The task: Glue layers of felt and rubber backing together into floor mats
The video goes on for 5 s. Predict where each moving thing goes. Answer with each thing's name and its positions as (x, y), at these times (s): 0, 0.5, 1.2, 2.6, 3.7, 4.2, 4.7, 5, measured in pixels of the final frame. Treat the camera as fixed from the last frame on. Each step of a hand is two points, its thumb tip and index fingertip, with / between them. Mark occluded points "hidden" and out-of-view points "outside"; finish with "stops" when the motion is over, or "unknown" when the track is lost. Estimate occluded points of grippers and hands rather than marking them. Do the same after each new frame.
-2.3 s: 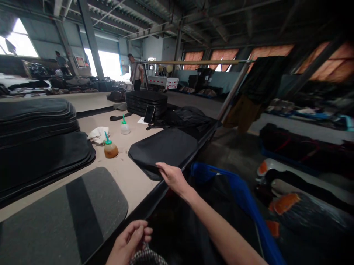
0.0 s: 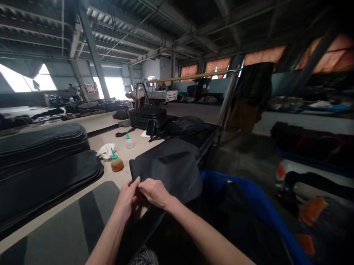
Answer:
black rubber backing sheet with printed text: (168, 168) (162, 172) (110, 236) outside outside outside outside (50, 262)
left hand: (140, 178)/(139, 180) (133, 186)/(134, 182) outside/(40, 255) outside unknown
right hand: (140, 191)/(137, 192) (187, 165)/(188, 166) (158, 181)/(158, 175) (114, 195)/(116, 184) (116, 195)/(117, 185) (114, 198)/(115, 187) (113, 200)/(114, 188) (110, 202)/(115, 188)

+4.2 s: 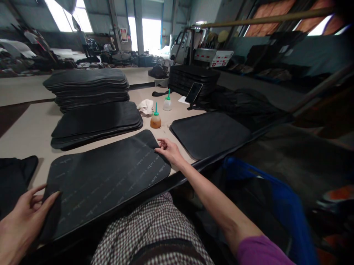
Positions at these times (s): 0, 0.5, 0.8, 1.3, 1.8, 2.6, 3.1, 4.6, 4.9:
black rubber backing sheet with printed text: (106, 180) (108, 178) (123, 170) (125, 172) (123, 172) (116, 178) (120, 174) (123, 168) (121, 165)
right hand: (156, 149)/(157, 141) (155, 150)/(156, 141) (153, 151)/(155, 142) (153, 151)/(156, 142) (153, 151)/(155, 141) (159, 150)/(150, 148) (158, 144)/(155, 141) (143, 141)/(144, 132) (137, 144)/(139, 135)

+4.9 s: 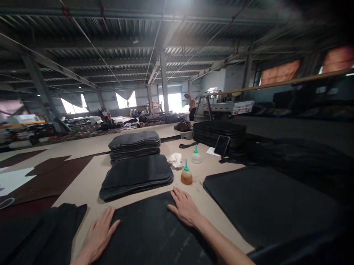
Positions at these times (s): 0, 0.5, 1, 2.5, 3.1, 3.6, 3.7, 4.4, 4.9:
black rubber backing sheet with printed text: (150, 232) (150, 233) (146, 248) (135, 174) stops
plain black mat panel: (17, 239) (17, 239) (17, 239) outside outside (144, 229) (145, 235) (144, 246) (144, 246)
left hand: (114, 227)/(116, 214) (111, 221)/(110, 211) (95, 237)/(94, 247) outside outside (58, 223)/(66, 217) (77, 242)/(81, 244) outside/(142, 237) outside/(141, 237)
right hand: (169, 206)/(171, 193) (172, 194)/(173, 190) (186, 213)/(189, 218) (163, 224)/(161, 214) outside/(157, 256) (189, 232)/(186, 228) (196, 229)/(198, 225) (188, 188)/(189, 182) (185, 182)/(186, 173)

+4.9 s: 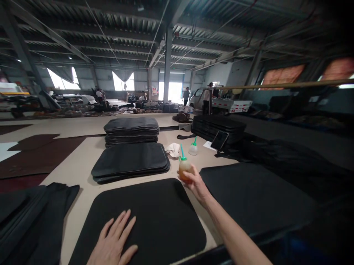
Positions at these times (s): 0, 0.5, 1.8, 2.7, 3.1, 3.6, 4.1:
amber glue bottle with green nozzle: (185, 170) (129, 206) (101, 204) (185, 177) (206, 191) (243, 242) (206, 258)
left hand: (132, 247)/(136, 219) (137, 252)/(140, 226) (134, 257)/(133, 229) (136, 256)/(138, 227) (136, 256)/(138, 228) (136, 258)/(139, 229) (132, 252)/(135, 227)
right hand: (185, 172)/(185, 163) (131, 199)/(132, 196) (97, 210)/(101, 194) (182, 181)/(185, 170) (202, 193)/(203, 179) (241, 245)/(237, 223) outside/(202, 234)

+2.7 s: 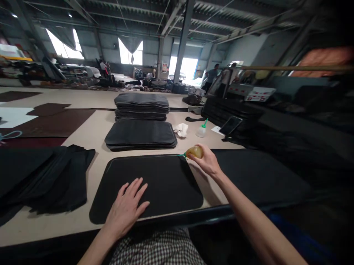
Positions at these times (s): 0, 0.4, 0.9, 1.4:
amber glue bottle with green nozzle: (194, 152) (215, 165) (244, 207) (208, 213)
right hand: (191, 155)/(194, 146) (210, 167)/(212, 156) (239, 206)/(238, 191) (205, 215)/(205, 196)

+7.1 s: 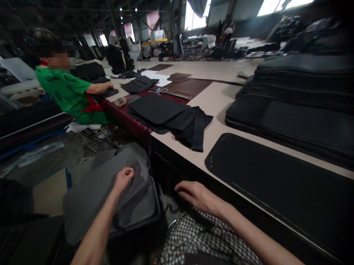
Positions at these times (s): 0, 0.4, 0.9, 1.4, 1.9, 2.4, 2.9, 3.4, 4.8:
plain grey felt sheet: (100, 195) (99, 195) (99, 197) (96, 199) (92, 202) (83, 194) (66, 180) (153, 224) (344, 220)
left hand: (134, 172)/(134, 173) (135, 178)/(136, 180) (138, 186)/(139, 188) (132, 187)/(133, 189) (123, 182)/(123, 184) unknown
right hand: (181, 194)/(175, 193) (149, 180)/(148, 184) (143, 183)/(145, 185) (140, 180)/(142, 186) (144, 179)/(146, 183) (150, 184)/(152, 183) (150, 182)/(148, 176) (169, 180)/(169, 184) outside

